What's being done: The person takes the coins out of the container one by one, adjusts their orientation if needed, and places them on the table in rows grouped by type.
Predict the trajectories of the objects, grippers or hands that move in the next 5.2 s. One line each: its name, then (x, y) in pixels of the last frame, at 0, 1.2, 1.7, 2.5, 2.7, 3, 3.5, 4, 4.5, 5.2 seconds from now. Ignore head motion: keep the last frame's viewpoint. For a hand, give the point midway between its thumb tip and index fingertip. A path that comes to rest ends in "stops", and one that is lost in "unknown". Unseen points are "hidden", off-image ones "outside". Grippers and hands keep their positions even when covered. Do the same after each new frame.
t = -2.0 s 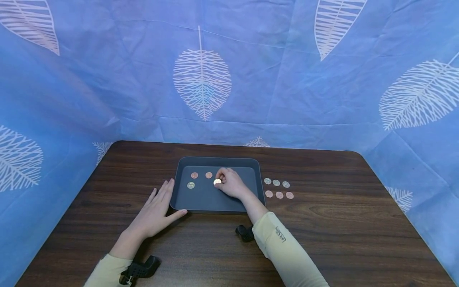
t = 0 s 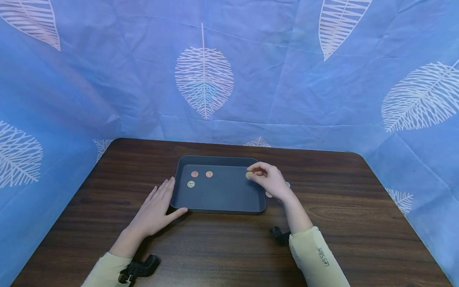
gold coin: (250, 175) (295, 181) (296, 184) stops
right hand: (253, 173) (300, 178) (300, 181) (302, 185) (302, 185) (301, 185) (301, 185) (300, 183) (287, 177) (253, 173)

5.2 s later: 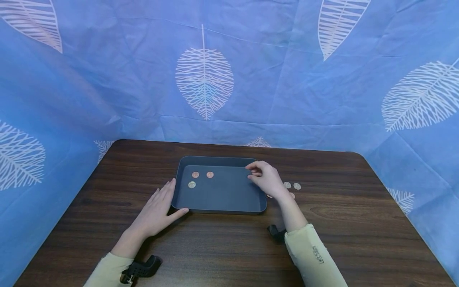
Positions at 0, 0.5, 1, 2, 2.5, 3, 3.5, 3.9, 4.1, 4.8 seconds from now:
right hand: (253, 173) (229, 172) (214, 171) (214, 175) (212, 178) stops

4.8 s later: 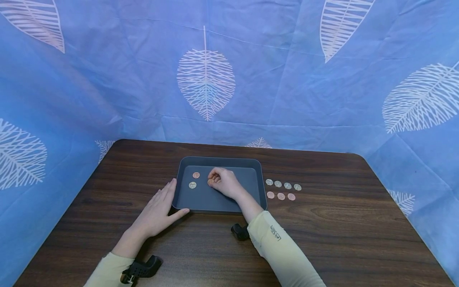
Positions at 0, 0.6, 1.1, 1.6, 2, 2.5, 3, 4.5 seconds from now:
copper coin: (211, 182) (207, 185) (218, 187) (233, 184) (243, 183) (259, 183) (278, 183) (300, 195)
right hand: (213, 181) (209, 184) (221, 185) (236, 182) (248, 181) (264, 181) (282, 181) (304, 194)

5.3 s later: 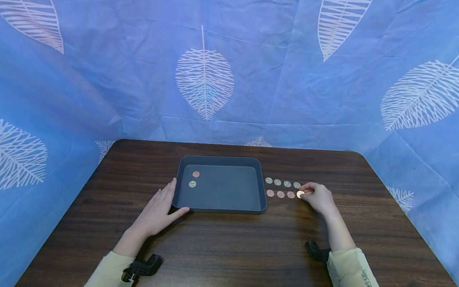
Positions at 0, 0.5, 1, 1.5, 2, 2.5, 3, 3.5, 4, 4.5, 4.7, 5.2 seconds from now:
right hand: (306, 193) (306, 193) (304, 192) (288, 184) (252, 181) (220, 181) (200, 179) (196, 179) (198, 181) (197, 184) stops

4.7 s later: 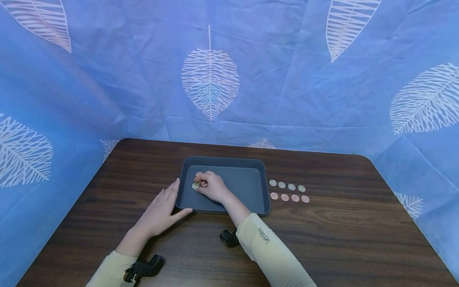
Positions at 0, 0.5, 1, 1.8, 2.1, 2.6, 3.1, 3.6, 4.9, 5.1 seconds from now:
gold coin: (196, 186) (196, 187) (197, 187) (197, 186) (203, 184) (219, 182) (235, 181) (246, 179) (293, 178) (297, 179)
right hand: (200, 185) (200, 187) (202, 186) (202, 184) (209, 183) (225, 181) (241, 179) (253, 177) (299, 175) (304, 176)

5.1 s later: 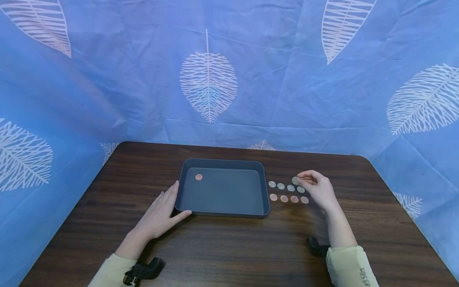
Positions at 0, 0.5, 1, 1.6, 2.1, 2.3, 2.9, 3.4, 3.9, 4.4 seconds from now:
gold coin: (296, 180) (306, 184) (311, 188) stops
right hand: (303, 177) (313, 181) (317, 185) (318, 189) (317, 189) (316, 188) (299, 177) (267, 170) (236, 168) (213, 171)

